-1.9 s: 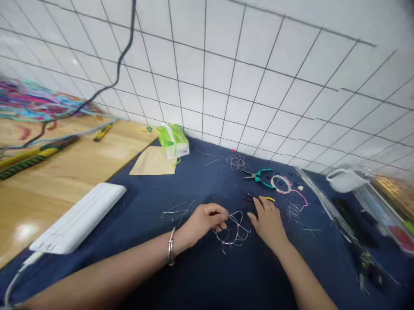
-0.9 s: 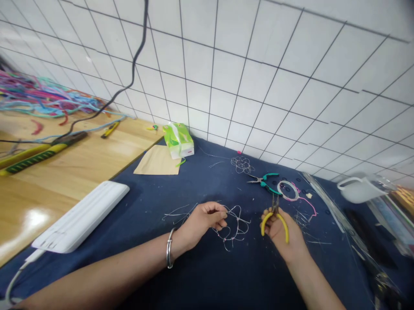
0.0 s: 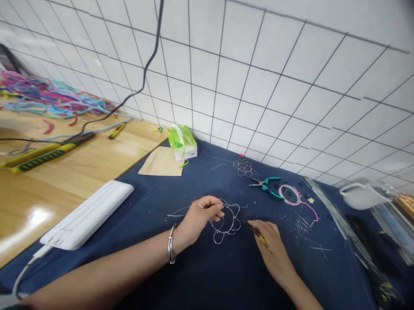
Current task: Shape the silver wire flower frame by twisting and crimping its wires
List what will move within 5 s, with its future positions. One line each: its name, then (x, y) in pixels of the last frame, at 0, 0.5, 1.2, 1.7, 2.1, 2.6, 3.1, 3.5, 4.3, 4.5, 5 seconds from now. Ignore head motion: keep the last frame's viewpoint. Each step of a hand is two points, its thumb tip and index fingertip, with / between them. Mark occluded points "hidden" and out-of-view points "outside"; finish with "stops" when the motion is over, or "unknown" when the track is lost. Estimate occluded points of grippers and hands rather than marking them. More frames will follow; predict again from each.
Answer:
silver wire flower frame: (224, 220) (226, 222) (228, 231) (231, 230) (229, 230) (228, 237) stops
yellow-handled pliers: (258, 234) (260, 233) (258, 223) (258, 220) (257, 222) (254, 226) (275, 220) (250, 231) (248, 235) stops
left hand: (222, 206)/(223, 206) (224, 208)/(225, 209) (227, 216)/(227, 215) (229, 217)/(227, 216) (228, 217)/(227, 217) (231, 221)/(229, 222) (230, 219)/(227, 218) (230, 220)/(227, 219) (231, 222)/(229, 222) (231, 223)/(229, 223) (232, 222)/(233, 222)
right hand: (258, 235)/(250, 223) (254, 236)/(255, 228) (253, 224)/(251, 219) (252, 221)/(251, 217) (251, 224)/(249, 221) (245, 231)/(243, 228) (268, 226)/(267, 214) (251, 234)/(251, 224) (247, 236)/(248, 230) stops

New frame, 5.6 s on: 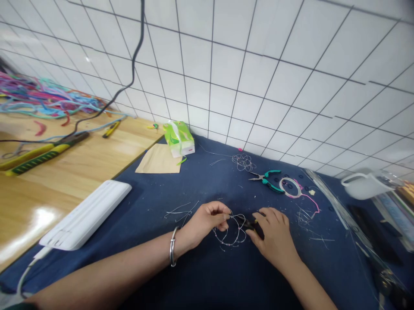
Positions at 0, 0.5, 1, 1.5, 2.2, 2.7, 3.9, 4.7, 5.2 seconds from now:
silver wire flower frame: (229, 232) (221, 236) (225, 231) (227, 232) (227, 233) (227, 237) (220, 239) stops
yellow-handled pliers: (254, 227) (266, 220) stops
right hand: (253, 228)/(255, 216) (228, 226)/(223, 224) (247, 209)/(240, 206) (242, 217)/(238, 215) (248, 213)/(239, 208) (238, 219)/(233, 220) (233, 222)/(227, 218) (232, 210)/(232, 214) (234, 211)/(233, 214)

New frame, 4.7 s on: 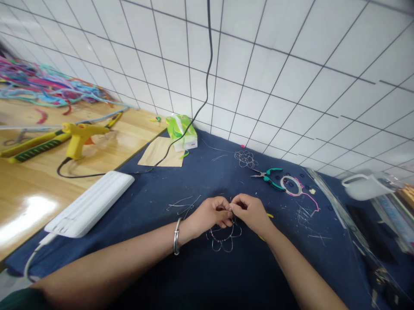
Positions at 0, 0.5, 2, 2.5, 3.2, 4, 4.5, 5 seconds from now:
right hand: (234, 206)/(234, 209) (237, 206)/(236, 209) (239, 207)/(238, 205) (238, 210)/(236, 211) (241, 206)/(243, 210) (240, 207)/(243, 214) (241, 208)/(245, 216) (242, 208)/(247, 216)

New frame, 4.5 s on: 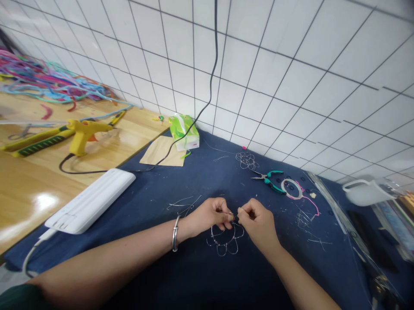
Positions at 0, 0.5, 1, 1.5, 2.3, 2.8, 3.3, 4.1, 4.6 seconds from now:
silver wire flower frame: (223, 234) (224, 234) (224, 237) (223, 235) (223, 234) (224, 231) (224, 231) (223, 235) (224, 226)
yellow-handled pliers: (271, 219) (271, 219) (271, 219) (271, 219) (271, 219) (271, 219) (271, 219) (259, 222) (253, 224)
left hand: (235, 217)/(228, 216) (234, 217)/(228, 216) (235, 220)/(233, 216) (233, 215)/(230, 214) (233, 214)/(229, 212) (233, 212)/(229, 211) (232, 211)/(229, 211) (234, 216)/(230, 214) (231, 209)/(228, 207)
right hand: (241, 210)/(245, 218) (243, 210)/(248, 218) (243, 207)/(247, 216) (238, 211)/(240, 218) (243, 211)/(244, 216) (243, 211)/(242, 216) (238, 215)/(238, 219) (241, 213)/(240, 217) (253, 233)/(256, 211)

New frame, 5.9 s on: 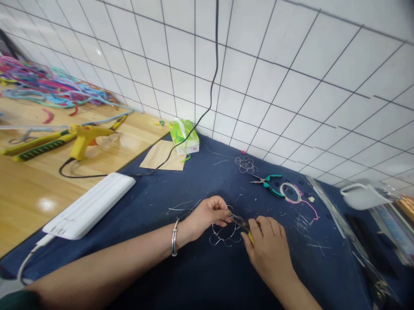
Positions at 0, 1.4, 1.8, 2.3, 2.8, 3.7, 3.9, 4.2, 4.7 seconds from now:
silver wire flower frame: (224, 227) (225, 231) (223, 234) (221, 222) (217, 209) (217, 212) (217, 213) stops
yellow-handled pliers: (245, 226) (245, 229) (244, 231) (242, 220) (237, 208) stops
left hand: (230, 212)/(227, 211) (231, 216)/(228, 214) (232, 218)/(228, 217) (228, 207)/(225, 206) (223, 196)/(221, 197) (223, 198)/(223, 198) (223, 199)/(223, 199) stops
right hand: (248, 233)/(249, 221) (247, 234)/(247, 226) (247, 236)/(247, 231) (244, 225)/(245, 221) (240, 212)/(239, 210) (242, 214)/(242, 205) (241, 216)/(240, 205) stops

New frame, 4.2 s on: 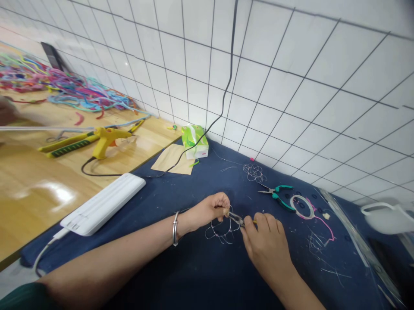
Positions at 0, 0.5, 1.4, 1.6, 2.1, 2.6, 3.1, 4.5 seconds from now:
silver wire flower frame: (221, 225) (222, 226) (222, 227) (223, 227) (225, 226) (227, 227) stops

